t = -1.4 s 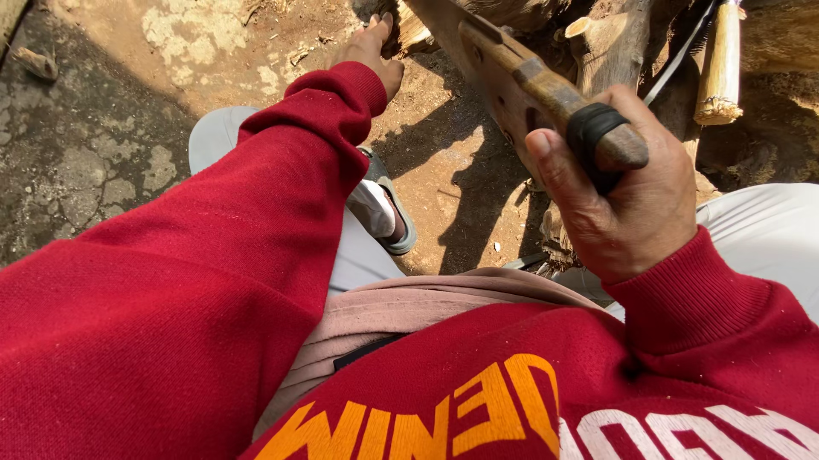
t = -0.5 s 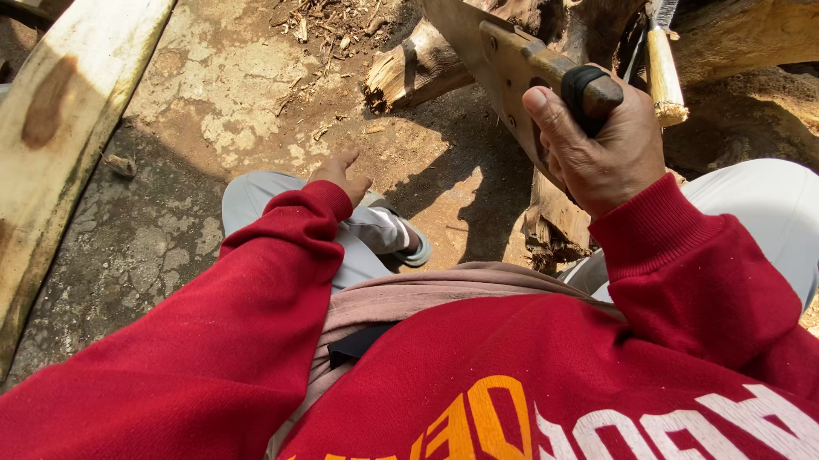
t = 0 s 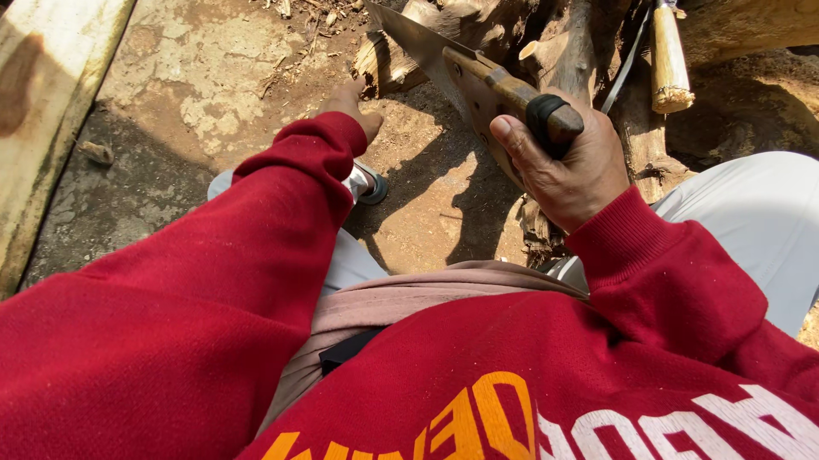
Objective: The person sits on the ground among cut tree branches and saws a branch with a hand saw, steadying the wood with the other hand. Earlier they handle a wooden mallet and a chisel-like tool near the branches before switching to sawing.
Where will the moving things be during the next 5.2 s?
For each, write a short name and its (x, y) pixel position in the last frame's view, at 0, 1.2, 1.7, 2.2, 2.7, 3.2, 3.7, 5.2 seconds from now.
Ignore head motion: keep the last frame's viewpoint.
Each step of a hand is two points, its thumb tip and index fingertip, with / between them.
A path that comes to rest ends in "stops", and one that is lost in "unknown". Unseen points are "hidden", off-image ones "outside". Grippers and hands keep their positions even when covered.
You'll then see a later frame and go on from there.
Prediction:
hand saw with wooden handle: (476, 79) (395, 23) (401, 14) (405, 16) (442, 59) (454, 77) (467, 86) outside
left hand: (376, 118)/(358, 79) (366, 125)/(359, 65) (368, 102)/(364, 58) (376, 126)/(370, 68) (376, 125)/(371, 71) (376, 125)/(371, 68) (374, 119)/(374, 70) (379, 94)/(375, 54)
right hand: (496, 124)/(518, 145) (411, 65)/(424, 79) (421, 58)/(428, 42) (428, 67)/(431, 53) (467, 117)/(474, 101) (482, 144)/(484, 124) (502, 151)/(503, 118) (443, 45)/(454, 33)

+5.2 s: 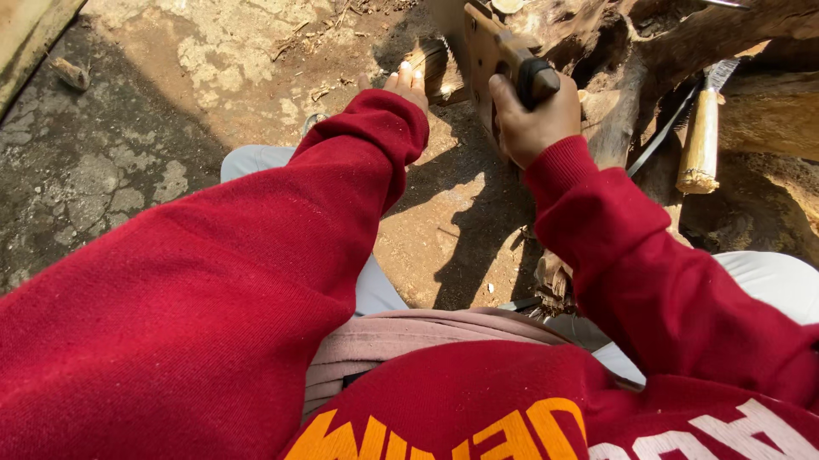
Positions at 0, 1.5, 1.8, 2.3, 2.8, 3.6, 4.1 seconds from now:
hand saw with wooden handle: (484, 41) (523, 150) (488, 64) (489, 54) (496, 64) (519, 114) (495, 82)
right hand: (494, 94)/(505, 84) (546, 227)/(550, 203) (507, 129)/(516, 115) (508, 111)/(512, 97) (509, 113)/(519, 83) (539, 181)/(544, 156) (512, 150)/(516, 146)

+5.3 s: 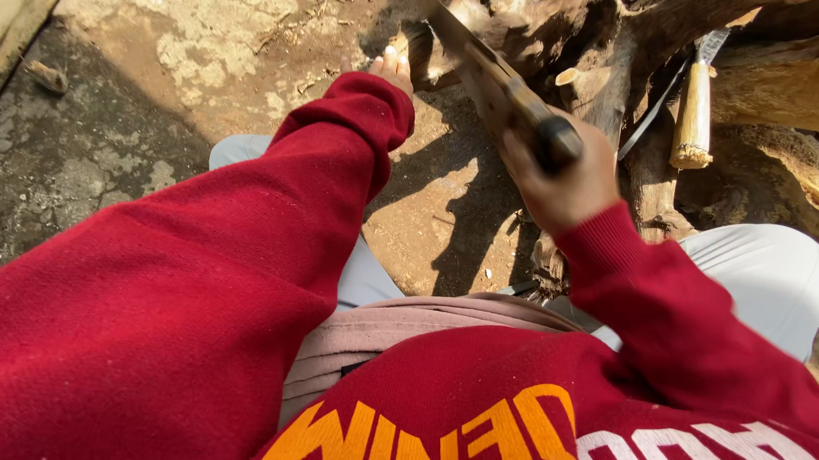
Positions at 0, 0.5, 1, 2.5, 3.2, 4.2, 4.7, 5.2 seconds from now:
hand saw with wooden handle: (489, 77) (468, 39) (465, 21) (499, 138) (467, 73) (512, 163) (497, 108) (466, 56)
left hand: (396, 104)/(400, 59) (393, 102)/(397, 63) (400, 88)/(401, 57) (388, 106)/(390, 64) (397, 101)/(392, 66) (391, 111)/(395, 69) (394, 112)/(394, 63) (387, 119)/(393, 75)
right hand: (506, 146)/(511, 124) (485, 91)/(494, 74) (474, 33)/(482, 33) (515, 205)/(521, 183) (480, 132)/(496, 126) (532, 239)/(541, 224) (513, 160)/(517, 146) (479, 99)/(488, 94)

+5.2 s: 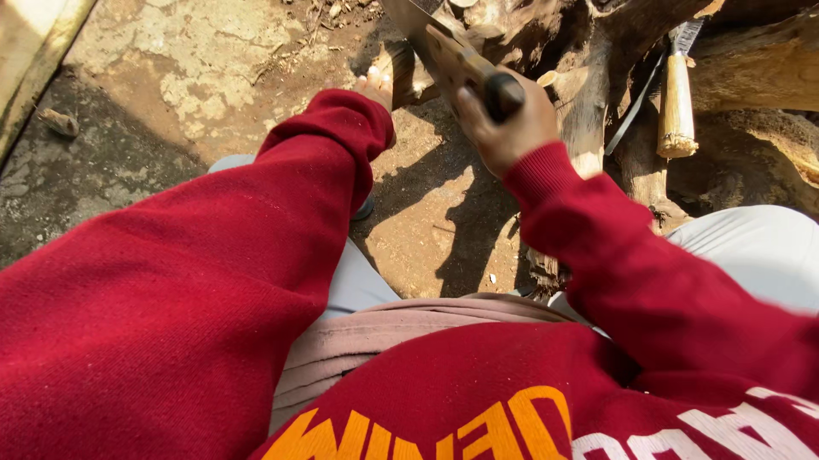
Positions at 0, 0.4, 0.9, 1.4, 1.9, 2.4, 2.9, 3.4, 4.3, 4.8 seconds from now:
hand saw with wooden handle: (448, 56) (446, 35) (465, 53) (484, 83) (499, 132) (486, 116) (450, 64) (440, 28) (495, 132) (502, 139)
left hand: (378, 128)/(382, 85) (385, 113)/(389, 75) (381, 121)/(384, 90) (389, 119)/(389, 94) (382, 115)/(389, 69) (389, 97)/(385, 75) (388, 105)/(385, 85) (389, 108)/(384, 89) (382, 119)/(387, 76) (385, 127)/(385, 102)
right hand: (464, 97)/(472, 92) (452, 37)/(470, 39) (480, 85)/(490, 68) (518, 143)/(520, 125) (529, 197)/(536, 180) (501, 169)/(503, 143) (459, 105)/(465, 92) (445, 60)/(451, 28) (524, 207)/(528, 194) (522, 204)/(528, 173)

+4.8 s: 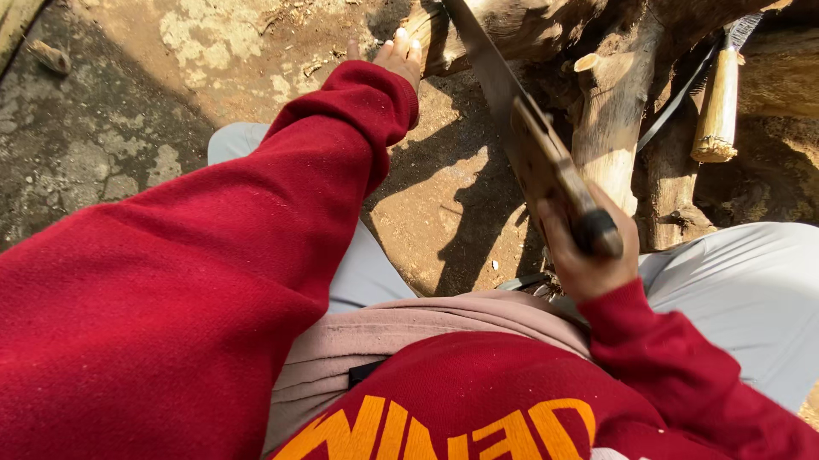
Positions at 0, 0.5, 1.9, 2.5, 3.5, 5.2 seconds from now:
hand saw with wooden handle: (527, 130) (501, 63) (522, 91) (545, 85) (522, 145) (470, 8)
left hand: (400, 101)/(402, 73) (401, 98)/(410, 55) (407, 74)/(414, 42) (409, 76)/(415, 37) (397, 90)/(404, 54) (387, 117)/(404, 51)
right hand: (538, 203)/(549, 170) (510, 134)/(519, 103) (542, 172)/(551, 145) (571, 159)/(578, 128) (529, 210)/(535, 188) outside

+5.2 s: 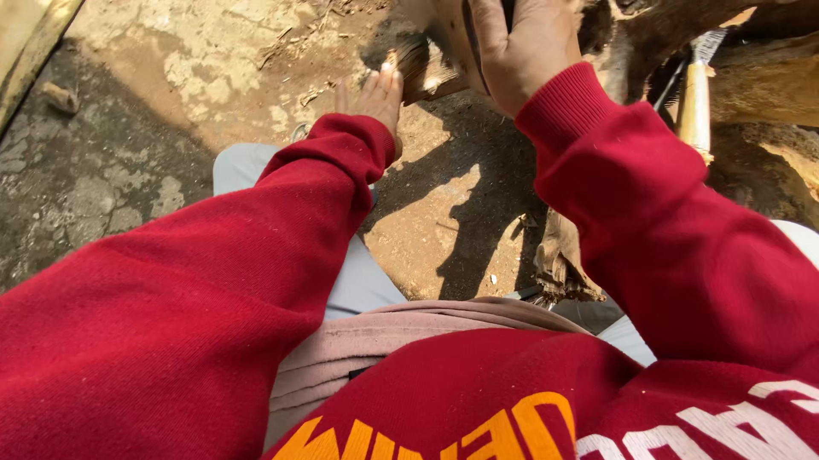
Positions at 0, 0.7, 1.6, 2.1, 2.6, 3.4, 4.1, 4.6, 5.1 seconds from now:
hand saw with wooden handle: (450, 26) (508, 29) (444, 6) (451, 12) (466, 13) (496, 15) (496, 92) (485, 86) (447, 29)
left hand: (380, 136)/(393, 73) (377, 115)/(390, 55) (382, 114)/(392, 50) (397, 81)/(389, 53) (391, 94)/(396, 53) (392, 78)/(389, 50) (334, 158)/(327, 148) (297, 195)/(262, 155) (295, 198)/(255, 157)
right hand: outside/(498, 9) outside/(528, 12) outside outside unknown

